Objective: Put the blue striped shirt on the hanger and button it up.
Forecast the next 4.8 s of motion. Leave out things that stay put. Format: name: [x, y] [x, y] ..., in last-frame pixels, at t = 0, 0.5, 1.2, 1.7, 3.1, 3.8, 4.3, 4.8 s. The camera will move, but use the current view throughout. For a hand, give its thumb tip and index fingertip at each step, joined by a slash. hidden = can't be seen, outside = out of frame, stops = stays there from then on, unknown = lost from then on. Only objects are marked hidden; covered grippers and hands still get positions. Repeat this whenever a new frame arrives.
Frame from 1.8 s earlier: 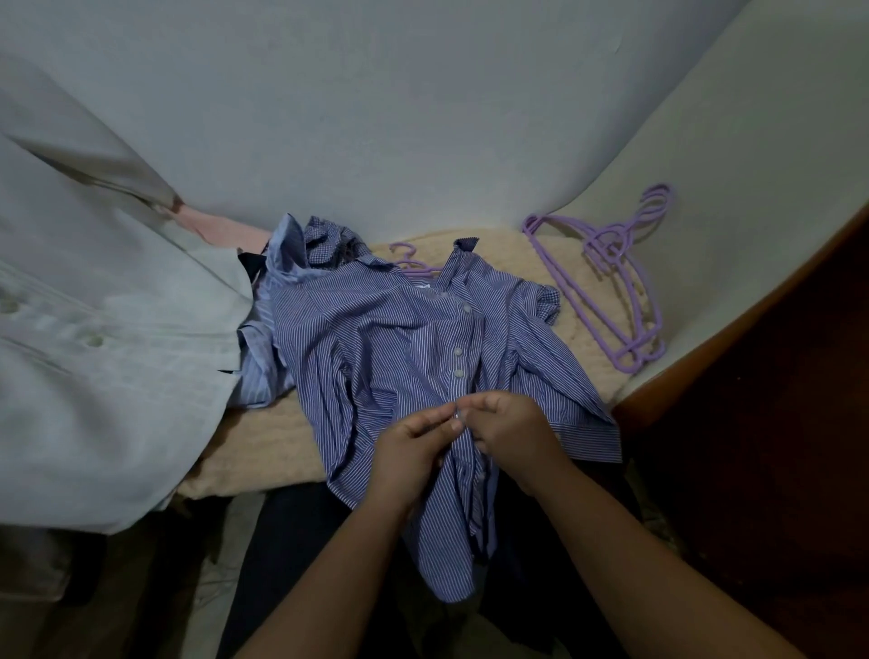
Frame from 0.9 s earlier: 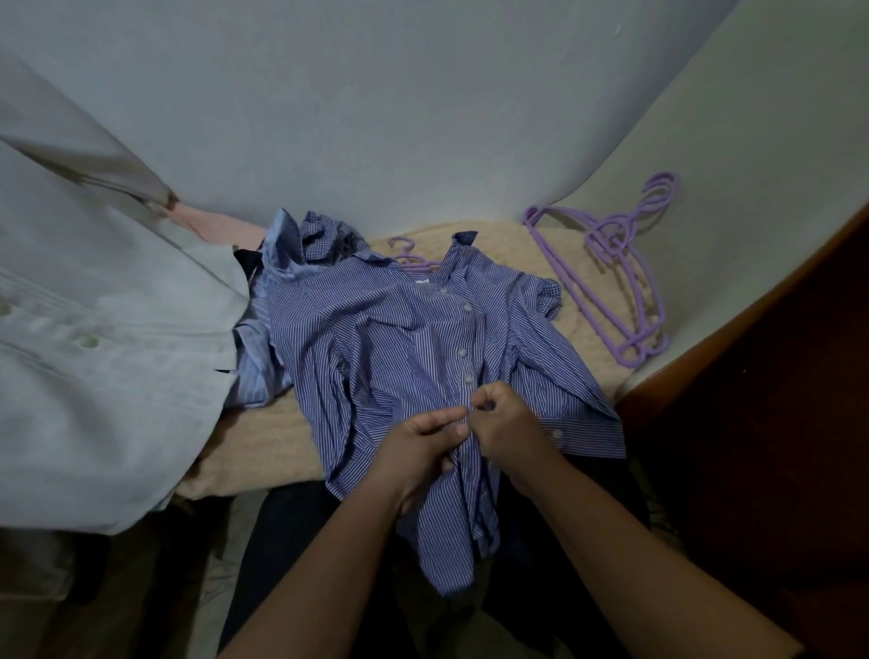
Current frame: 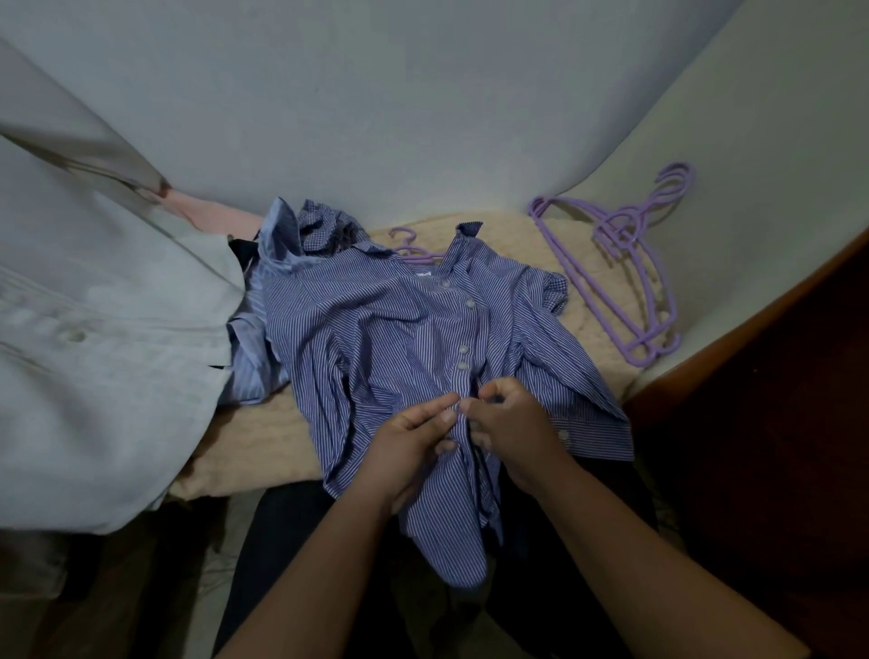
left hand: [454, 417]/[461, 400] [447, 415]/[449, 415] [454, 413]/[459, 414] [466, 418]/[466, 415] [451, 399]/[463, 398] [434, 384]/[430, 356] [434, 390]/[435, 381] [452, 400]/[451, 380]
right hand: [460, 399]/[477, 398] [452, 416]/[475, 403] [463, 414]/[497, 412] [474, 408]/[498, 409] [458, 399]/[488, 387] [477, 324]/[491, 314] [457, 391]/[471, 375] [461, 393]/[473, 377]

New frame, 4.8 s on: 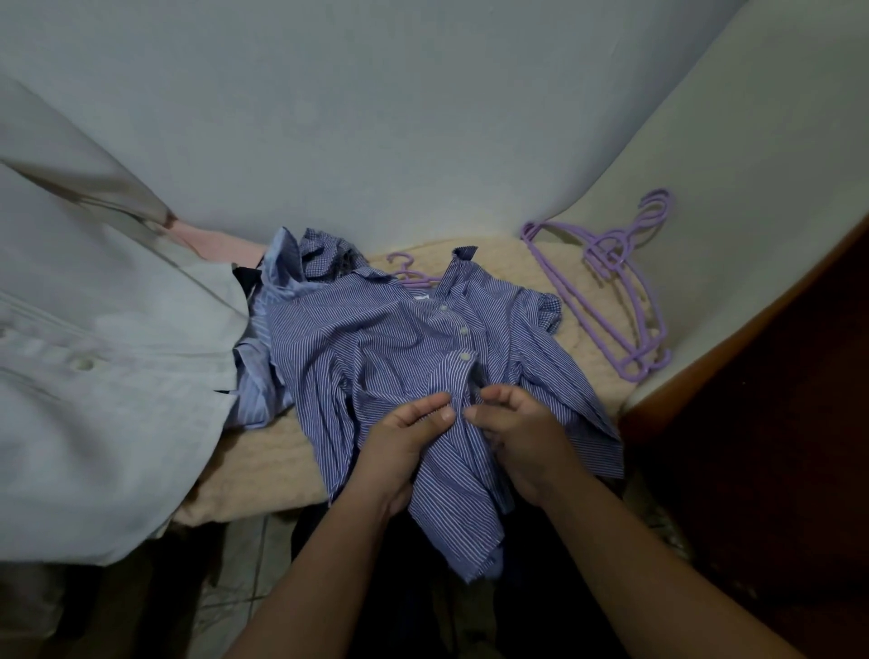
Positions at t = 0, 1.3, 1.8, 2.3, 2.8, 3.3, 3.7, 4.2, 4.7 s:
blue striped shirt: [434, 374] [433, 379] [430, 387] [429, 380] [425, 358] [415, 347] [420, 363] [416, 306] [401, 153]
purple plastic hanger: [409, 277] [409, 277] [409, 277] [409, 277] [409, 277] [409, 277] [411, 281] [404, 171] outside
left hand: [456, 418]/[454, 399] [478, 437]/[467, 403] [448, 430]/[459, 426] [428, 432]/[426, 401] [410, 290]/[409, 277] [396, 228]/[384, 231] [419, 297]/[404, 268] [406, 187]/[387, 154] outside
right hand: [464, 411]/[475, 395] [464, 403]/[459, 397] [451, 421]/[444, 408] [445, 427]/[438, 406] [441, 281]/[438, 276] [447, 239]/[449, 246] [452, 277]/[455, 283] [466, 168]/[463, 171] outside

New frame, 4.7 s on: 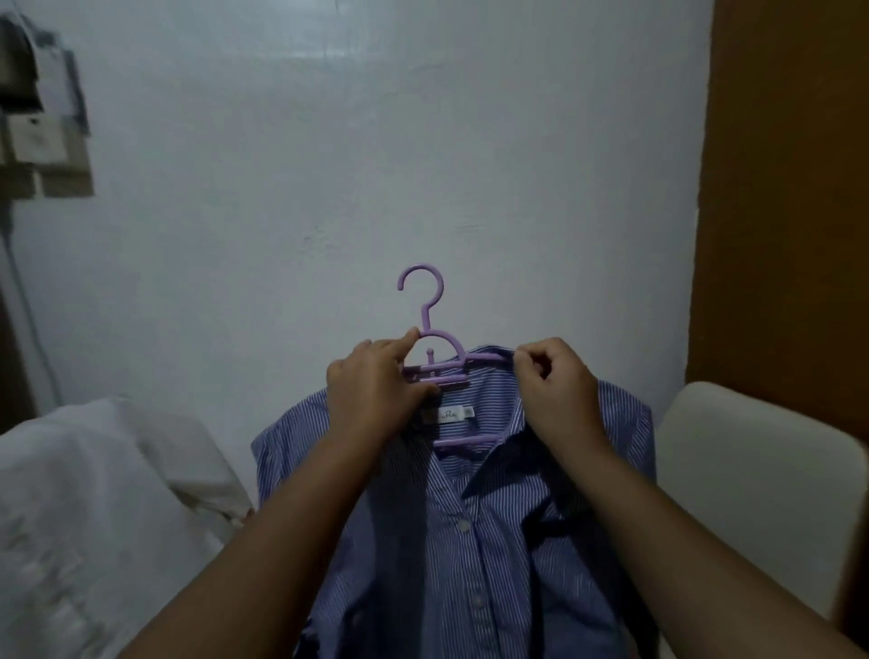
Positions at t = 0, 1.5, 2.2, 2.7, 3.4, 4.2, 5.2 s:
blue striped shirt: [462, 550] [438, 524] [342, 493] [324, 485] [362, 521] [385, 506] [201, 530]
purple plastic hanger: [434, 367] [444, 321] [283, 241] [252, 222] [366, 287] [389, 276] [40, 288]
left hand: [438, 377]/[416, 317] [441, 344]/[443, 238] [292, 272]/[253, 180] [258, 262]/[213, 163] [364, 310]/[339, 205] [230, 387]/[208, 284] outside
right hand: [520, 350]/[515, 362] [455, 287]/[453, 289] [507, 271]/[499, 283] [532, 296]/[520, 305] [370, 307]/[385, 212] [405, 300]/[395, 224] [135, 346]/[188, 293]

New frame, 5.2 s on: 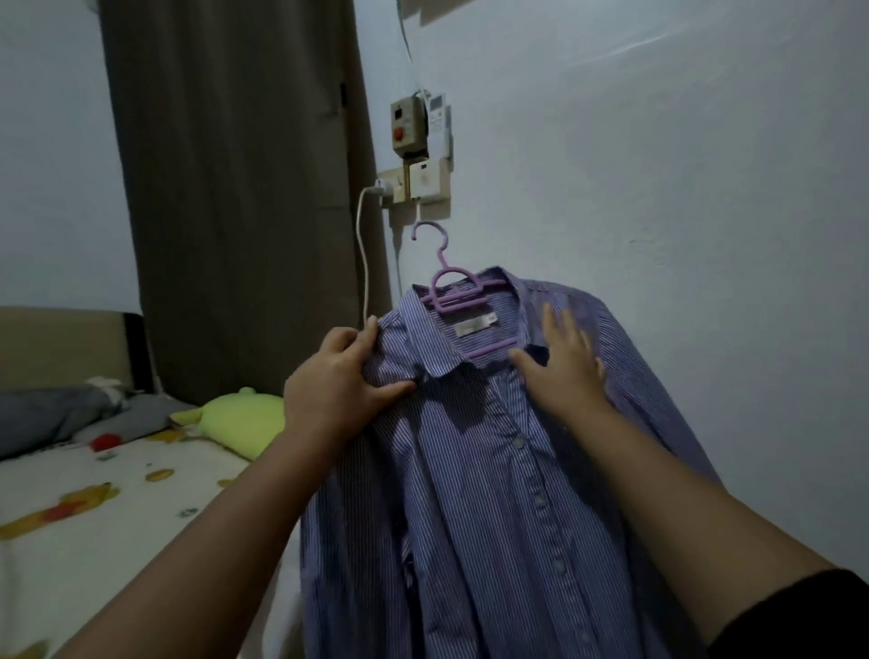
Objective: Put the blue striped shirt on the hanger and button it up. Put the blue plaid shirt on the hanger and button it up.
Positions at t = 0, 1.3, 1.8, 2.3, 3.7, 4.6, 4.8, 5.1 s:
blue striped shirt: [502, 510] [478, 559] stops
blue plaid shirt: [681, 624] [681, 624] [681, 624] [681, 624] outside outside outside outside
left hand: [412, 379]/[374, 309] [557, 532]/[539, 482] outside/[698, 619] [688, 646]/[641, 577] outside/[786, 577] outside/[868, 647] outside/[815, 636] [725, 657]/[681, 577]
right hand: [509, 345]/[548, 299] [567, 555]/[579, 509] outside [692, 641]/[694, 597] outside/[827, 627] outside outside outside

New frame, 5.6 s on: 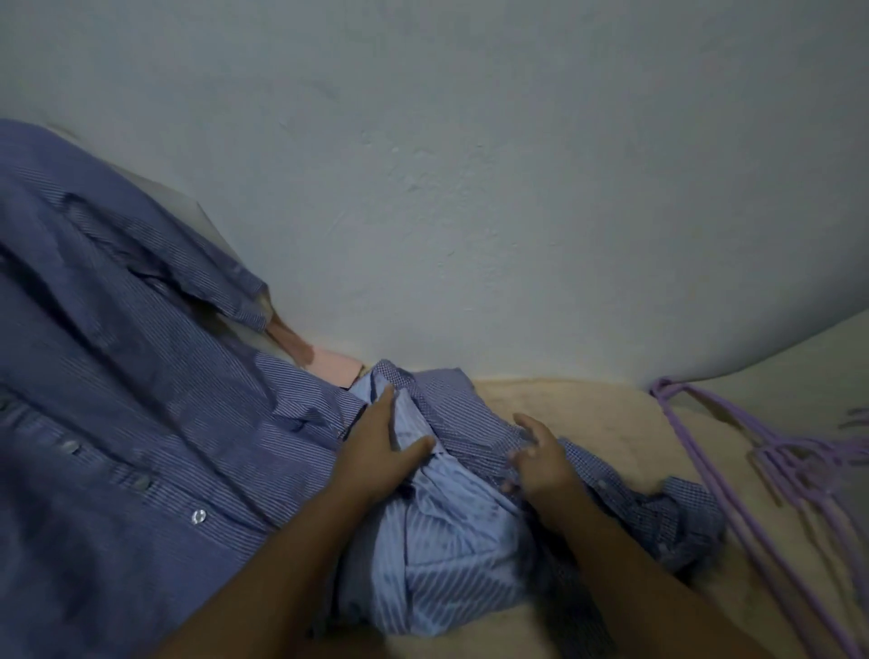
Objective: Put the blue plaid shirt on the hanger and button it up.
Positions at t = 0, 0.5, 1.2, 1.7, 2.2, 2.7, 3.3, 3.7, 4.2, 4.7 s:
blue plaid shirt: [509, 448] [606, 528] [485, 455] [473, 429] [553, 470] [634, 536] hidden hidden hidden hidden
light blue striped shirt: [434, 537] [454, 534] [435, 528] [430, 511] [380, 477] stops
left hand: [433, 432]/[391, 377] [535, 464]/[489, 390] [436, 375]/[397, 340] [435, 349]/[404, 326] [487, 310]/[502, 300] [678, 170]/[728, 52] outside [749, 415]/[818, 330] [634, 209]/[722, 76] unknown
right hand: [513, 452]/[513, 415] [749, 558]/[763, 532] [439, 366]/[452, 351] [458, 360]/[452, 356] [542, 340]/[514, 337] [801, 313]/[772, 310] unknown

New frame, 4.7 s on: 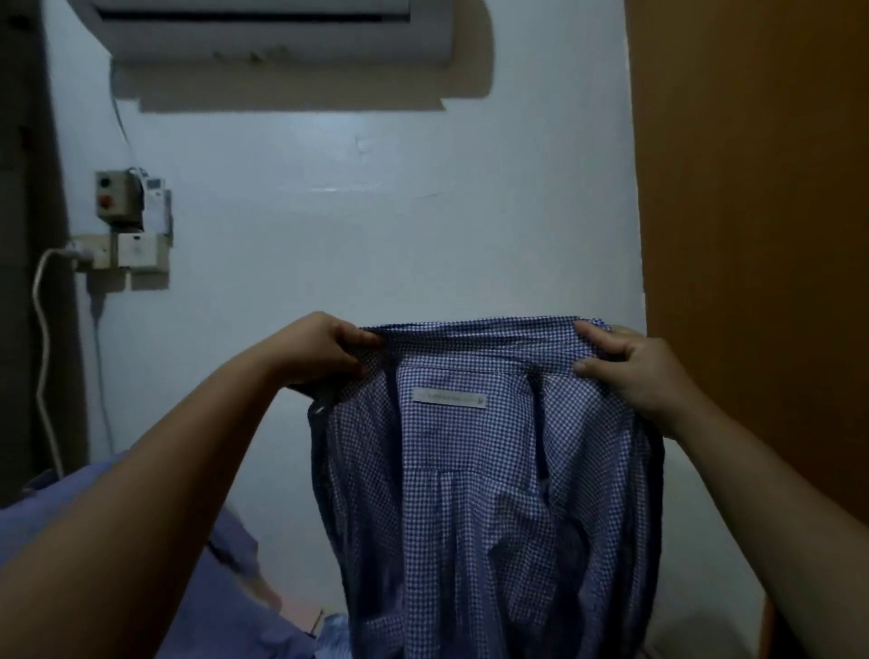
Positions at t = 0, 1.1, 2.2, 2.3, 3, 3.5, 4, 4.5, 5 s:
blue plaid shirt: [482, 496] [471, 639] outside outside outside outside outside outside outside
purple plastic hanger: [631, 650] [631, 650] [631, 650] [631, 650] [633, 658] [562, 636] outside outside outside
left hand: [362, 369]/[382, 337] [373, 535]/[388, 499] [413, 625]/[405, 594] [452, 633]/[440, 604] outside outside/[462, 651] [391, 624]/[387, 640] [408, 606]/[401, 607] outside
right hand: [575, 366]/[574, 321] [537, 510]/[537, 473] [527, 644]/[527, 640] [543, 651]/[541, 645] outside outside/[599, 637] outside/[550, 650] outside/[546, 658] outside/[497, 658]

